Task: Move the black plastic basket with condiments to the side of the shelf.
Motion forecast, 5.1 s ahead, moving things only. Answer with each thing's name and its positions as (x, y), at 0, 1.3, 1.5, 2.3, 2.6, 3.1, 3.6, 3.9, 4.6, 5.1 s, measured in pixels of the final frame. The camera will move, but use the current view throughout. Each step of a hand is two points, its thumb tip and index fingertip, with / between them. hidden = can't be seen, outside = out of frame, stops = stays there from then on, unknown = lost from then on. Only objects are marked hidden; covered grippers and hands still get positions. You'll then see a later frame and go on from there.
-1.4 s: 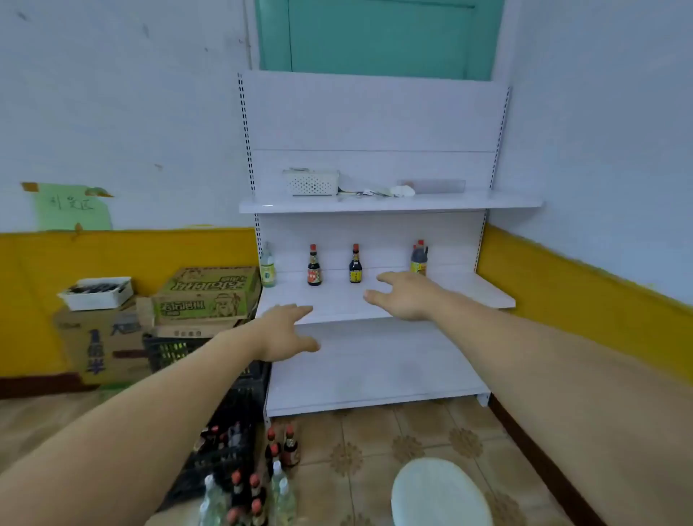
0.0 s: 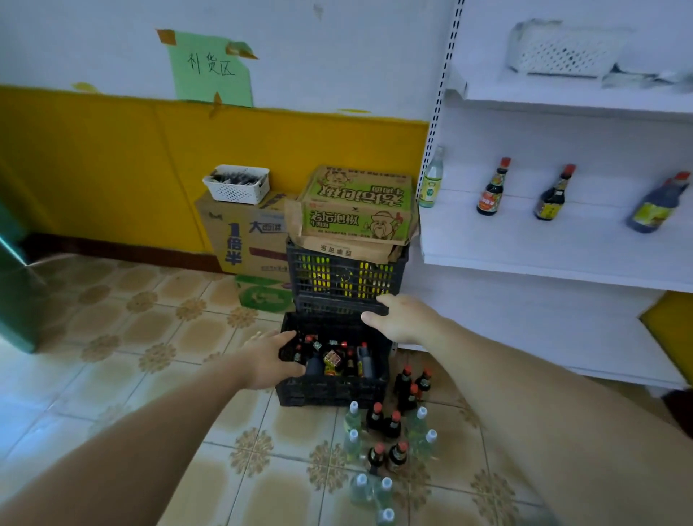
black plastic condiment basket: (334, 363) (334, 363) (333, 365) (335, 372) (335, 373) (313, 355) (300, 312) (313, 303) (422, 452) outside
left hand: (306, 365)/(293, 325) (291, 334)/(285, 326) (294, 348)/(286, 337) (291, 348)/(286, 337) (287, 351)/(283, 336) (259, 326)/(258, 307) (224, 270)/(224, 247) (224, 241)/(230, 217) (331, 315)/(354, 279) (488, 411)/(519, 378)
right hand: (360, 311)/(377, 293) (354, 316)/(367, 318) (361, 332)/(373, 330) (369, 341)/(380, 333) (368, 338)/(379, 331) (352, 319)/(366, 310) (349, 268)/(368, 257) (359, 263)/(388, 252) outside outside

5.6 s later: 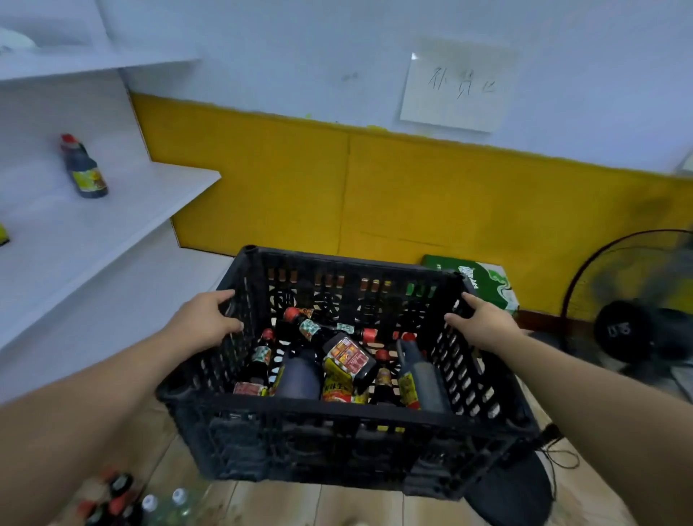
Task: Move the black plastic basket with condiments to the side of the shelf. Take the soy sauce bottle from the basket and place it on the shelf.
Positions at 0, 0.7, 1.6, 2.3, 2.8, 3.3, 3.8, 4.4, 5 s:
black plastic condiment basket: (346, 377) (339, 262) (315, 199) (305, 208) (302, 248) (299, 271) stops
small yellow-label soy sauce bottle: (337, 349) (337, 349) (337, 349) (337, 349) (337, 349) (337, 349) (337, 349) (337, 349) (308, 282)
left hand: (242, 324)/(231, 288) (262, 247)/(251, 229) (258, 194)/(248, 182) (261, 205)/(254, 195) (266, 250)/(263, 241) (268, 272)/(266, 263) (268, 275)/(266, 264) (288, 279)/(285, 268) (293, 281)/(284, 275)
right hand: (445, 312)/(466, 291) (399, 232)/(412, 221) (362, 183)/(372, 176) (346, 204)/(357, 198) (337, 247)/(348, 242) (332, 272)/(342, 268) (331, 275)/(341, 270) (315, 272)/(323, 265) (308, 285)/(311, 274)

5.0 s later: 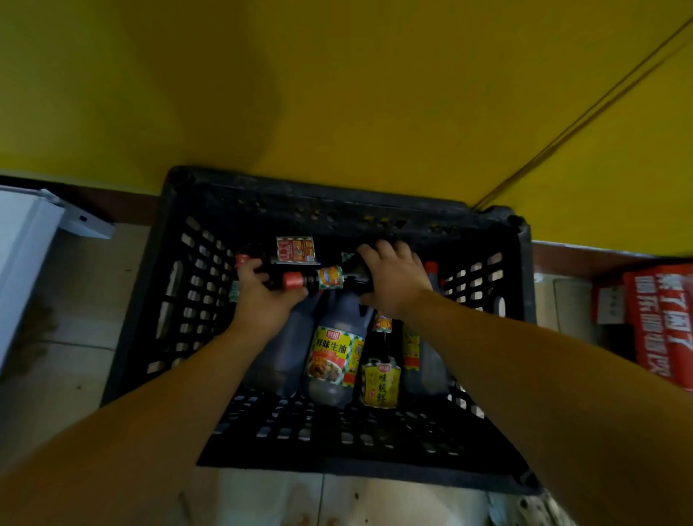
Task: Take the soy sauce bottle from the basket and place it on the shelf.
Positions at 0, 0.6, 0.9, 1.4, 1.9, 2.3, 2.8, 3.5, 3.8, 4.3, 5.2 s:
left hand: (302, 290)/(264, 259) (326, 428)/(209, 180) unknown
right hand: (358, 294)/(361, 238) (179, 248)/(337, 171) unknown

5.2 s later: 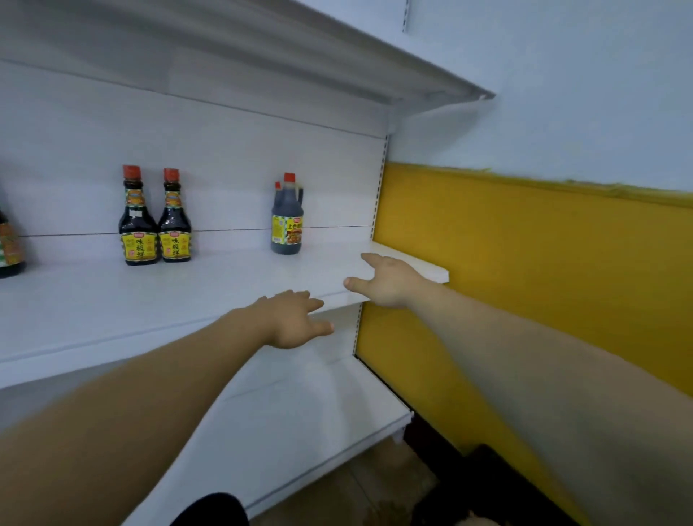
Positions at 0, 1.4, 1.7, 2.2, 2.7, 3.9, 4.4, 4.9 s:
light soy sauce jug with handle: hidden outside outside outside outside (474, 283) (259, 251) (297, 241)
left hand: (335, 322)/(323, 296) outside outside outside outside (474, 333)/(456, 258) (272, 297)/(243, 227) (297, 287)/(267, 239)
right hand: (342, 277)/(364, 250) outside outside outside outside (475, 247)/(504, 232) (254, 231)/(301, 200) (288, 235)/(317, 205)

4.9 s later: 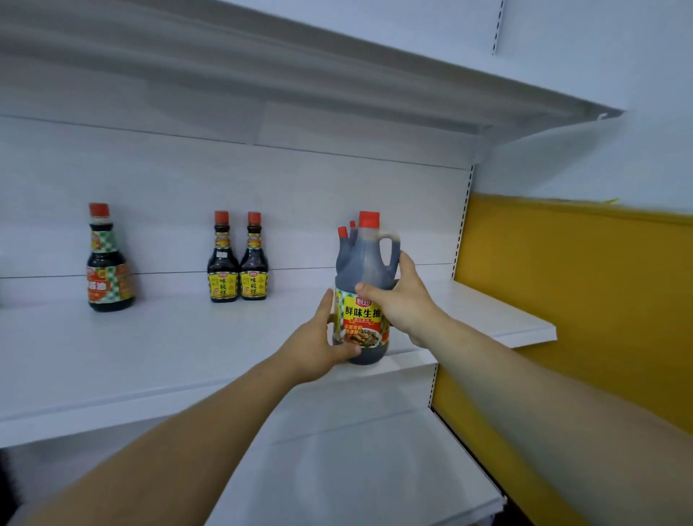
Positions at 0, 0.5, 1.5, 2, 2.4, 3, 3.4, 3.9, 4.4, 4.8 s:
light soy sauce jug with handle: (364, 295) (411, 282) (396, 259) stops
left hand: (361, 345)/(332, 288) (377, 344)/(367, 324) (375, 281)/(347, 265) (368, 281)/(349, 271) (380, 311)/(360, 292) (504, 418)/(482, 355) outside/(667, 504) outside outside outside
right hand: (354, 287)/(387, 252) (408, 276)/(430, 256) (390, 262)/(410, 243) (387, 260)/(403, 246) (400, 272)/(413, 265) (524, 364)/(551, 328) outside outside outside outside

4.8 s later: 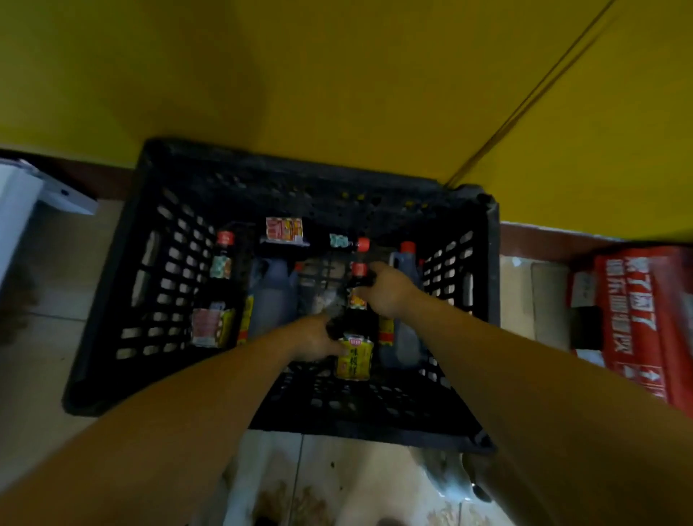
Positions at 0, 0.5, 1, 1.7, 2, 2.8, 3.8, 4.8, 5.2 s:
small yellow-label soy sauce bottle: (356, 329) (357, 328) (365, 289) hidden hidden hidden hidden hidden hidden
left hand: (347, 348)/(340, 321) (358, 345)/(348, 326) (352, 331)/(338, 244) unknown
right hand: (355, 291)/(365, 273) (348, 288)/(358, 261) (395, 171)/(422, 118) unknown

